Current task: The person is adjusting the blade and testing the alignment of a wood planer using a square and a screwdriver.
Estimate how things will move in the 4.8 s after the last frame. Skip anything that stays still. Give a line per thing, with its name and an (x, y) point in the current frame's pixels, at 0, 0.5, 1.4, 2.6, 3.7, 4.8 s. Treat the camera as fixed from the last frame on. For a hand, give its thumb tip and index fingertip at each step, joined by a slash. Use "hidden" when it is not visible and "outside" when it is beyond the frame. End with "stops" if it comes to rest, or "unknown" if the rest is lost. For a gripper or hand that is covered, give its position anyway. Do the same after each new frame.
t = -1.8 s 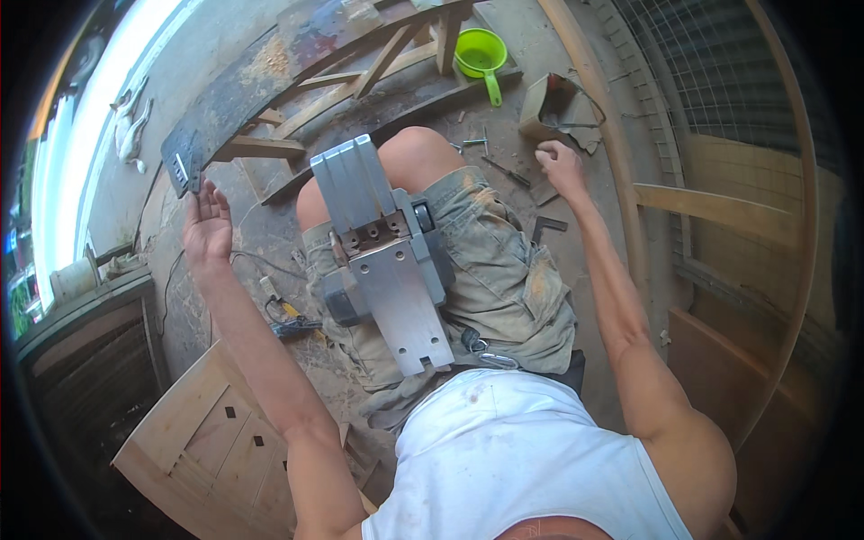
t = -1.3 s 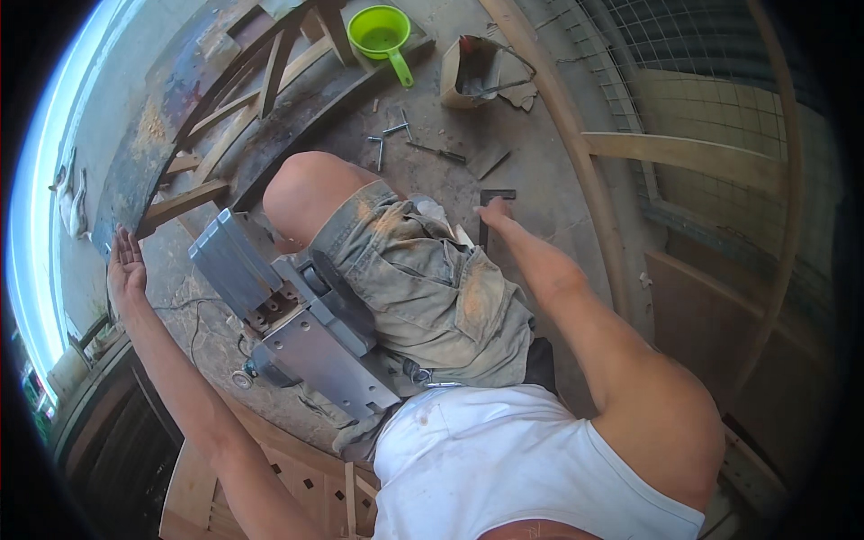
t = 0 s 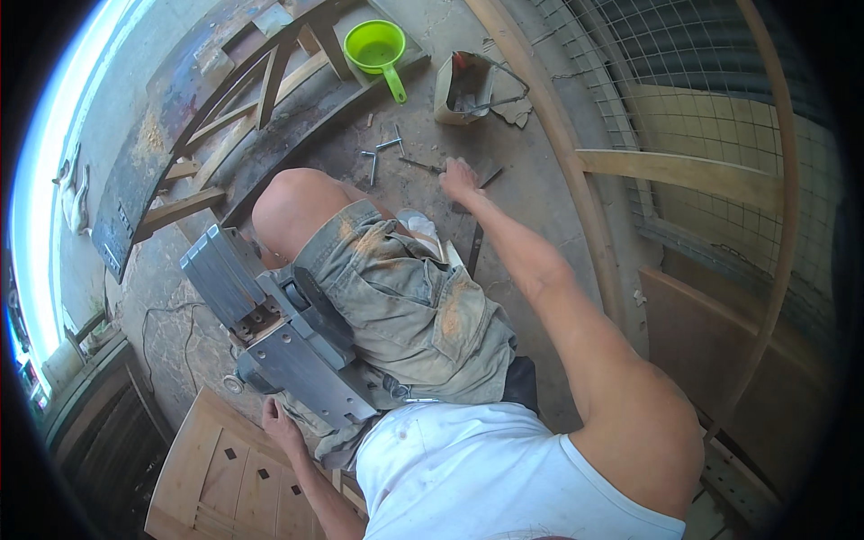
clear-handled screwdriver: hidden hidden (250, 323) (227, 330) (215, 287) (219, 283)
left hand: (276, 398)/(275, 394) (332, 442)/(331, 445) (258, 342)/(242, 312) (268, 332)/(253, 310) stops
right hand: (445, 174)/(447, 169) (449, 89)/(451, 84) (233, 327)/(248, 296) (229, 341)/(225, 313) (194, 294)/(224, 275) (212, 302)/(227, 275)

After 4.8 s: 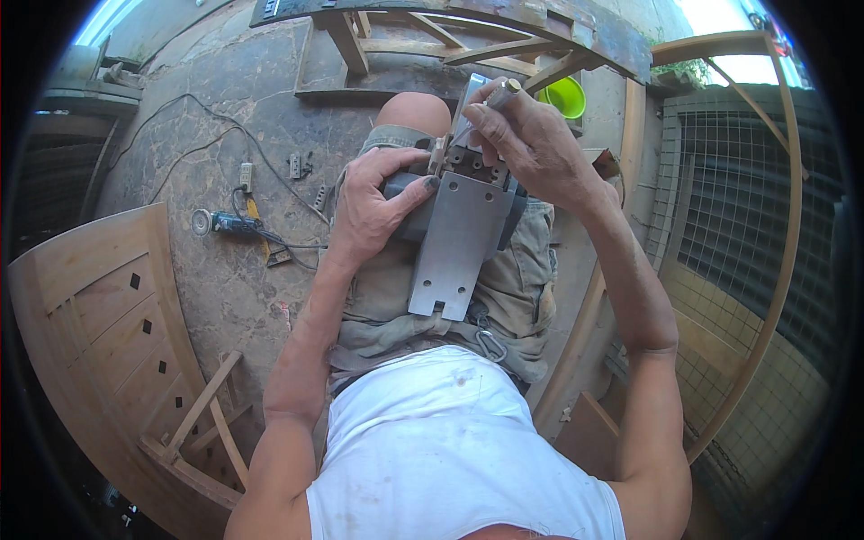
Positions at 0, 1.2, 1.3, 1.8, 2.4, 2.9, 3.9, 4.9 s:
grey electric wood planer: (466, 200) (477, 195) (480, 196) (477, 196) (474, 195) (471, 196) (480, 192) (483, 194)
clear-handled screwdriver: (482, 113) (513, 169) (504, 163) (507, 153) (502, 145) (458, 105) (511, 139) (553, 172)
left hand: (428, 184)/(427, 155) (429, 169)/(439, 153) (429, 161)/(436, 151) (425, 151)/(425, 141) (381, 130)/(379, 118) (434, 165)/(430, 149) (430, 172)/(439, 158) (406, 158)/(414, 150)
right hand: (473, 116)/(477, 117) (508, 171)/(498, 163) (499, 170)/(489, 161) (514, 148)/(488, 147) (494, 151)/(487, 145) (445, 97)/(456, 116) (513, 137)/(496, 139) (568, 167)/(541, 163)

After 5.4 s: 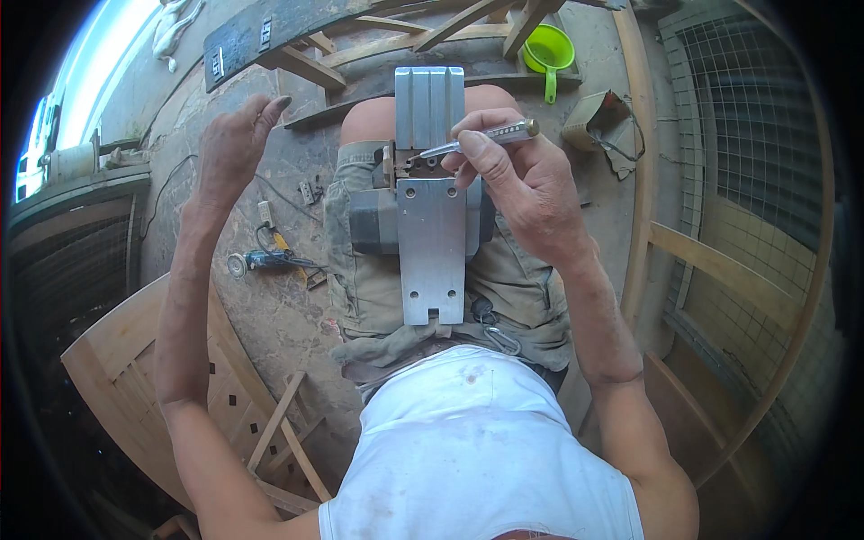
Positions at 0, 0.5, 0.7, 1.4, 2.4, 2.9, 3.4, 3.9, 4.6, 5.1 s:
clear-handled screwdriver: (475, 142) (390, 131) (394, 128) (408, 114) (375, 114) (388, 132) (536, 71) (560, 179) (580, 158) (569, 161)
left hand: (281, 106)/(271, 103) (382, 171)/(388, 141) (392, 178)/(391, 139) (394, 182)/(390, 141) (391, 180)/(385, 146) (398, 182)/(391, 142) (386, 187)/(385, 149) (404, 192)/(399, 182) (410, 193)/(410, 166) (427, 201)/(423, 174)
right hand: (477, 135)/(460, 133) (386, 148)/(391, 129) (385, 147)/(400, 130) (400, 129)/(407, 116) (369, 133)/(392, 121) (379, 137)/(403, 120) (530, 60)/(524, 54) (567, 177)/(559, 169) (574, 158)/(566, 148) (578, 148)/(570, 140)

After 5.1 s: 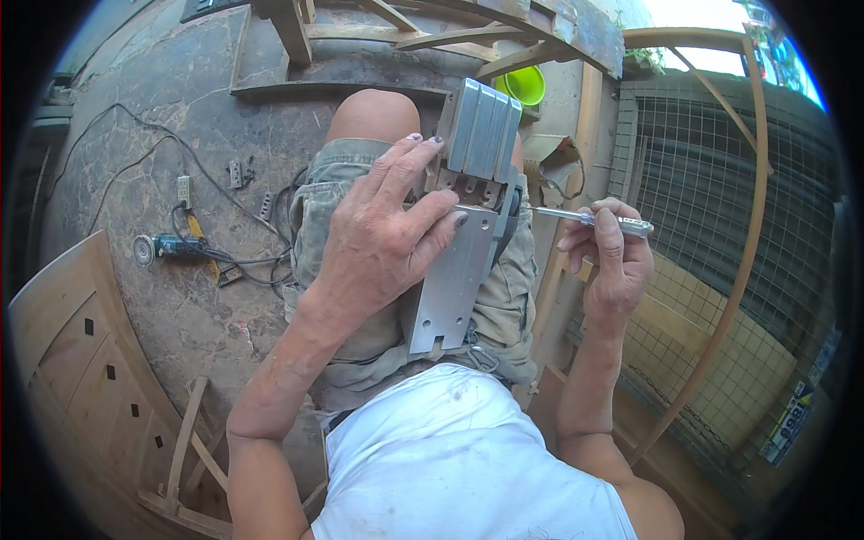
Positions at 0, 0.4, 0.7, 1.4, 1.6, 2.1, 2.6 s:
grey electric wood planer: (462, 220) (458, 220) (457, 221) (440, 218) stops
clear-handled screwdriver: (594, 220) (516, 195) (500, 206) (473, 138) (482, 150) (481, 162) (505, 180)
left hand: (440, 223)/(448, 195) (390, 228)/(371, 171) (405, 226)/(395, 177) (394, 213)/(379, 175) (388, 205)/(380, 174) stops
right hand: (609, 214)/(595, 202) (503, 199)/(499, 183) (486, 206)/(491, 183) (469, 152)/(466, 133) (475, 169)/(460, 147) (471, 170)/(471, 157) (495, 185)/(493, 178)

